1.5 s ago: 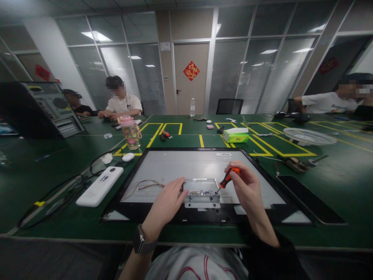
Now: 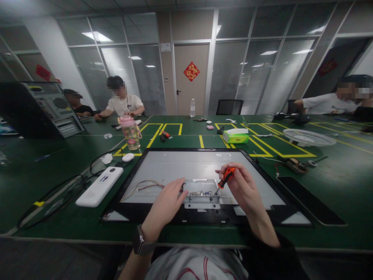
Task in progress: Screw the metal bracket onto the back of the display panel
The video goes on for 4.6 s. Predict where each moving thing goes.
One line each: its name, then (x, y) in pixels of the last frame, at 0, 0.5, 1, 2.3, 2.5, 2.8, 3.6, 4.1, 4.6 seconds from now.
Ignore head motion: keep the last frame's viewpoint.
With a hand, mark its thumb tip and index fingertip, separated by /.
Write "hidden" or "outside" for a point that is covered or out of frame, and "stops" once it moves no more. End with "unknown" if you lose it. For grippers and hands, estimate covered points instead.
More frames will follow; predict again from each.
right hand: (225, 176)/(219, 173) (227, 179)/(223, 180) (219, 178)/(219, 172) (225, 177)/(221, 172) (228, 175)/(219, 170) (227, 175)/(222, 169) (226, 177)/(224, 174) (231, 174)/(223, 170) (225, 174)/(225, 170)

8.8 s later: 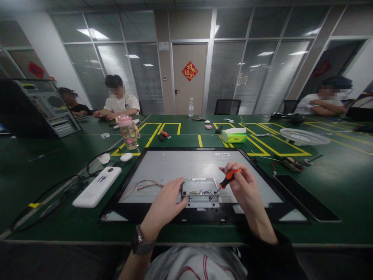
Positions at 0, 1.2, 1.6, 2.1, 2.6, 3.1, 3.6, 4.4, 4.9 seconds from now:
right hand: (227, 177)/(224, 174) (229, 176)/(223, 174) (229, 177)/(223, 175) (227, 178)/(223, 175) (219, 175)/(218, 170) (223, 173)/(218, 164) (222, 175)/(222, 171) (227, 174)/(218, 164) (222, 173)/(220, 164)

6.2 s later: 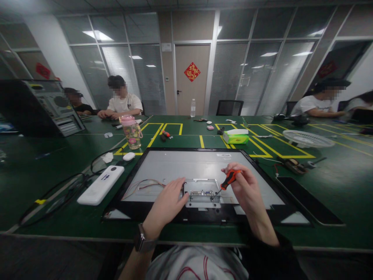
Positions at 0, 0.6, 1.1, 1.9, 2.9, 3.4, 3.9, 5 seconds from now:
right hand: (228, 178)/(223, 175) (228, 176)/(221, 172) (229, 179)/(227, 177) (228, 182)/(231, 180) (228, 179)/(225, 177) (226, 182)/(227, 181) (227, 182)/(229, 180) (227, 178)/(224, 174)

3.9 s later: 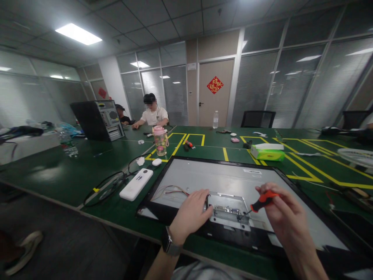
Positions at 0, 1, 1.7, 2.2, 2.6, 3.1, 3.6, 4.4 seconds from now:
right hand: (262, 201)/(263, 199) (262, 197)/(257, 192) (259, 200)/(259, 198) (256, 199)/(257, 197) (256, 198)/(257, 195) (257, 197)/(254, 191) (256, 199)/(259, 195) (268, 196)/(259, 188)

